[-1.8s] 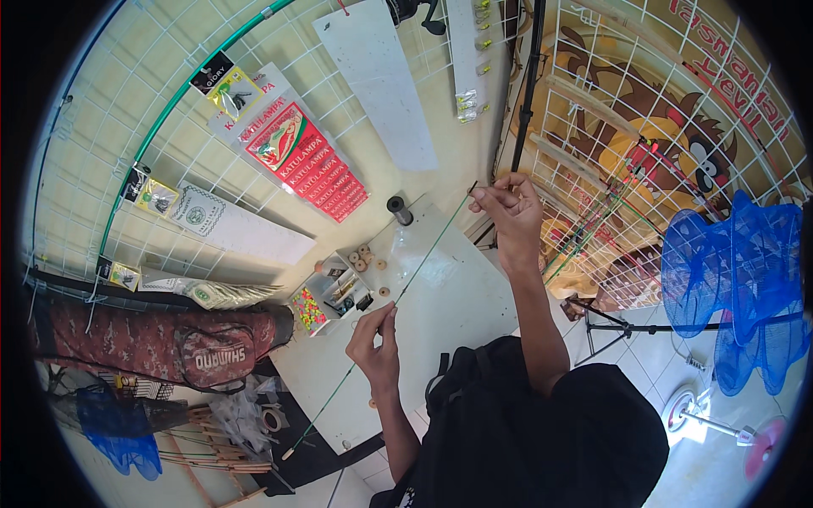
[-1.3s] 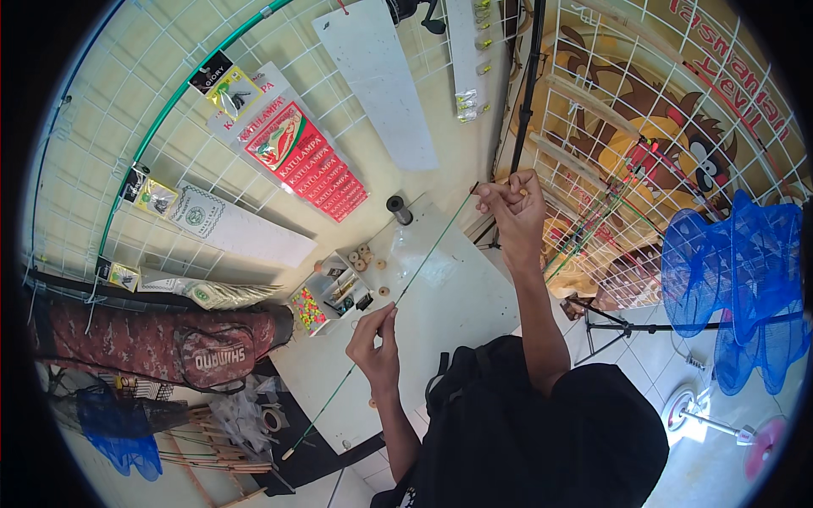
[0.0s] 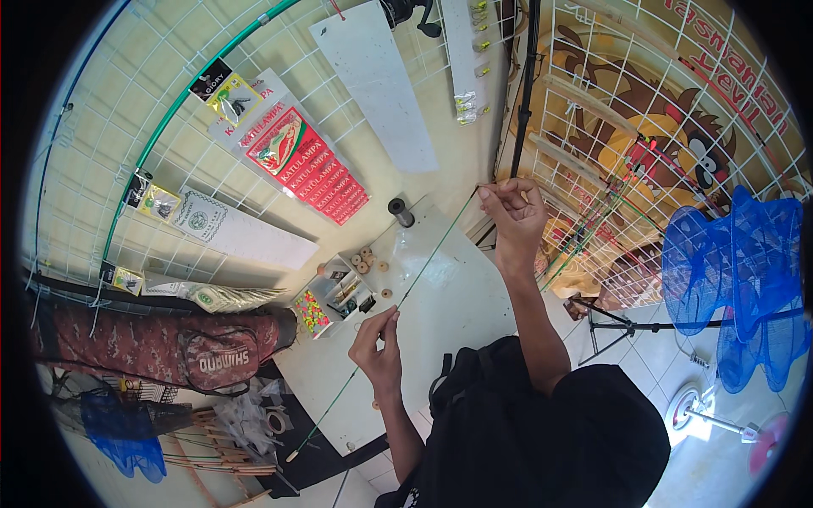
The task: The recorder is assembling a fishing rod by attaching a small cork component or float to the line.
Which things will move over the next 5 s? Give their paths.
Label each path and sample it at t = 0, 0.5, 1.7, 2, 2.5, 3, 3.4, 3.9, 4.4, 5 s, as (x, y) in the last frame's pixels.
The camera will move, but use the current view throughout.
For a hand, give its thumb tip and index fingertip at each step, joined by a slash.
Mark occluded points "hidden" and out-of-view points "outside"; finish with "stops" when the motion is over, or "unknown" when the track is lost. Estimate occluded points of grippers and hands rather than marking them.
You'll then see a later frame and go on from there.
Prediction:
thin green fishing rod with wooden handle: (382, 330) (382, 330) (382, 331) (381, 331) (382, 331) (382, 331) (381, 330) (375, 324) (379, 339) (389, 356)
left hand: (393, 316)/(392, 308) (392, 316)/(391, 308) (394, 316)/(392, 307) (395, 317)/(392, 308) (397, 317)/(394, 308) (396, 317)/(395, 309) (395, 316)/(393, 308) (386, 310)/(385, 303) (415, 290)/(412, 285) (440, 300)/(440, 293)
right hand: (483, 193)/(502, 189) (484, 195)/(510, 193) (480, 201)/(505, 210) (483, 198)/(505, 207) (482, 196)/(499, 195) (480, 195)/(481, 179) (481, 193)/(483, 185) (495, 200)/(493, 196) (542, 197)/(544, 197) (483, 263)/(482, 260)

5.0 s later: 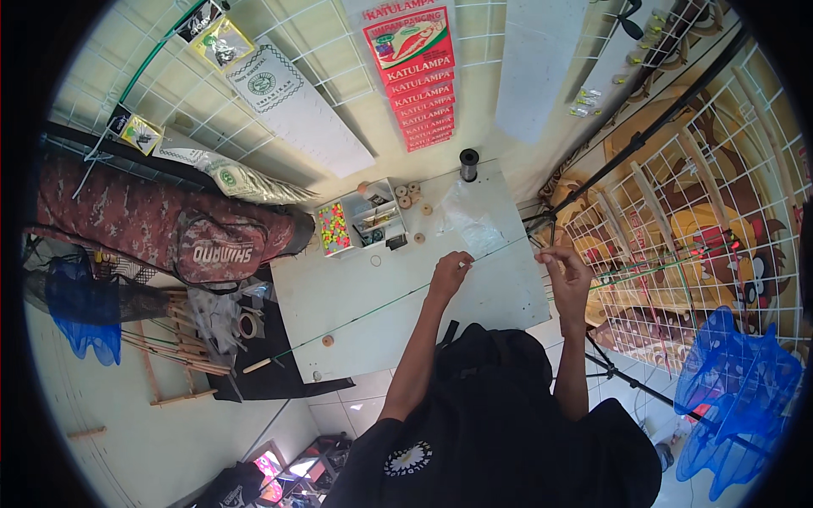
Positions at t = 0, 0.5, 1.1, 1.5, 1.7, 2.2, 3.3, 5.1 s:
left hand: (469, 266)/(471, 260) (467, 278)/(467, 270) (477, 285)/(480, 283) (477, 290)/(478, 281) (473, 287)/(475, 275) (459, 282)/(462, 268) (469, 276)/(465, 274) (469, 276)/(468, 273)
right hand: (545, 257)/(544, 254) (490, 274)/(490, 267) (479, 291)/(487, 281) (477, 295)/(486, 285) (478, 293)/(483, 285) (475, 290)/(477, 285) (476, 278)/(480, 273) unknown

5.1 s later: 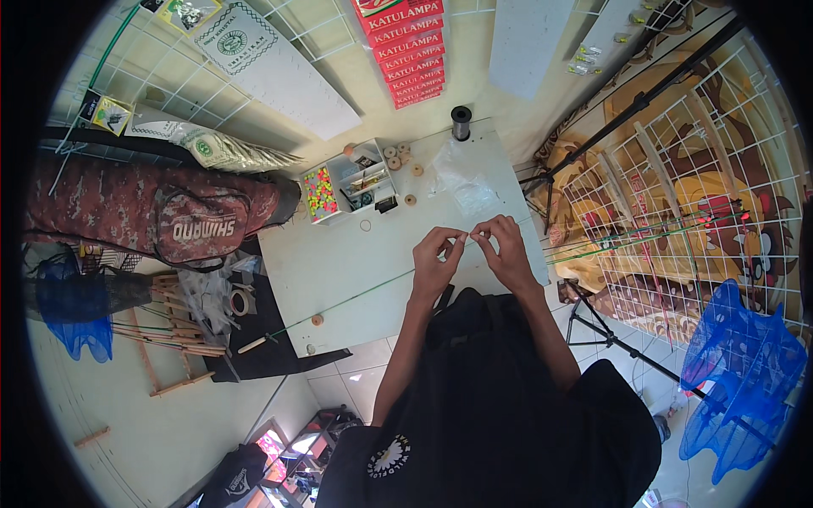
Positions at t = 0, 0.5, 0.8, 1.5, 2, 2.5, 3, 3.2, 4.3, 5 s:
small red float bead: hidden hidden hidden hidden hidden hidden hidden hidden (417, 220) (484, 234)
left hand: (464, 239)/(463, 235) (465, 240)/(463, 237) (464, 242)/(461, 237) (456, 242)/(455, 234) (322, 207)/(320, 207) (323, 197)/(320, 195) (325, 194)/(318, 195) (319, 185)/(312, 184) (419, 220)/(416, 218) (486, 237)/(479, 232)

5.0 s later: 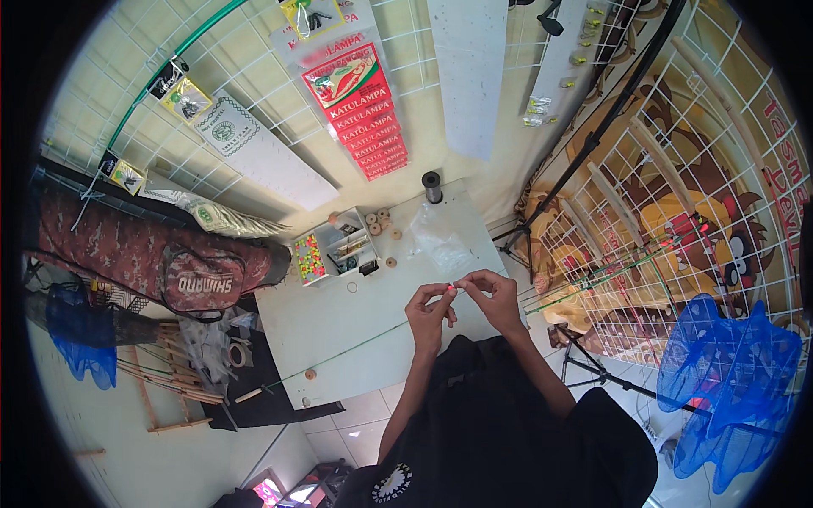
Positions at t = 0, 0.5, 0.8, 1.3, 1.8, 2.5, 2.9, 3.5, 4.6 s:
small red float bead: (451, 290) (453, 288) (454, 289) (454, 290) (456, 291) (463, 289) (466, 288) stops
left hand: (452, 292)/(447, 288) (452, 291)/(448, 287) (453, 291)/(449, 287) (454, 292)/(451, 288) (456, 293)/(453, 290) (463, 293)/(459, 289) (466, 292)/(463, 287) (466, 292)/(463, 285) (469, 283)/(468, 277)

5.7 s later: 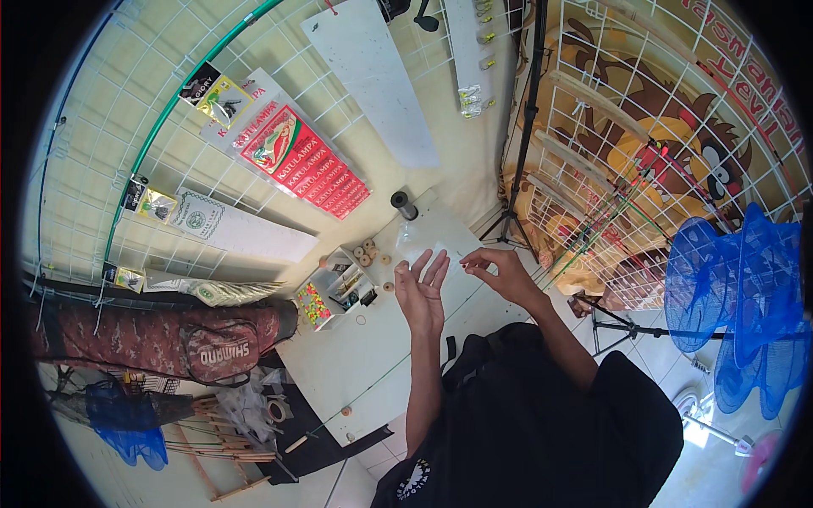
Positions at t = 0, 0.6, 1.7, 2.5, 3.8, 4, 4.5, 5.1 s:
small red float bead: (464, 265) (467, 266) (469, 271) (470, 267) (487, 264) (488, 262) (490, 267) (494, 266)
left hand: (399, 267)/(411, 262) (454, 250)/(454, 253) (460, 250)/(462, 258) (463, 258)/(466, 261) (441, 244)/(444, 249) (433, 243)/(437, 248) (425, 245)/(429, 249) (412, 250)/(415, 254)
right hand: (470, 271)/(466, 264) (476, 265)/(477, 256) (474, 270)/(474, 267) (473, 270)/(476, 267) (486, 259)/(487, 258) (491, 259)/(490, 259) stops

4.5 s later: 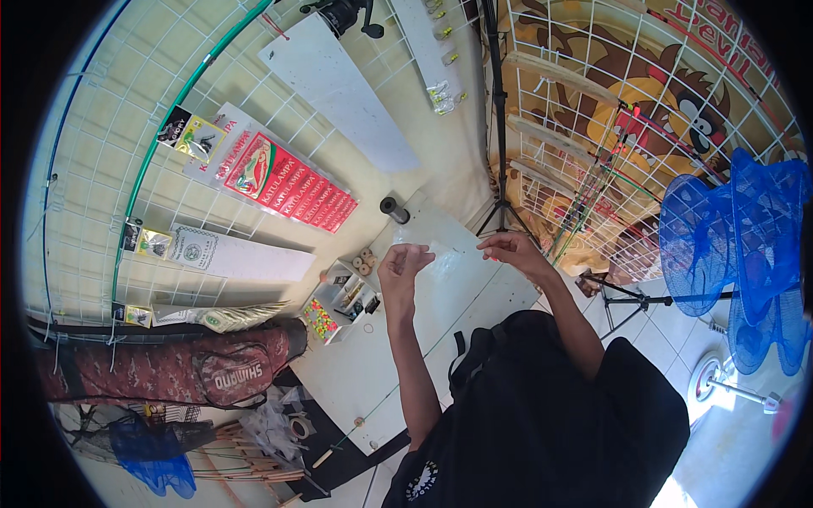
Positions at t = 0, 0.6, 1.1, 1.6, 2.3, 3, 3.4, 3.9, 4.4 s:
thin green fishing rod with wooden handle: (395, 385) (395, 385) (395, 385) (395, 385) (395, 385) (370, 351) (344, 377) (268, 423) (227, 459)
small red float bead: (484, 258) (488, 257) (478, 259) (462, 296) hidden hidden hidden hidden hidden
left hand: (415, 245)/(420, 249) (402, 252)/(407, 256) (395, 263)/(399, 265) (460, 291)/(456, 290) (482, 308)/(474, 299) (450, 300)/(443, 299) (398, 315)/(399, 315) (382, 325)/(384, 325) (370, 344)/(365, 336)
right hand: (487, 253)/(482, 249) (488, 251)/(486, 252) (490, 254)/(487, 252) (464, 299)/(461, 296) (514, 256)/(513, 250) (484, 264)/(480, 253) (521, 226)/(519, 215) (453, 266)/(452, 271) (422, 268)/(429, 273)

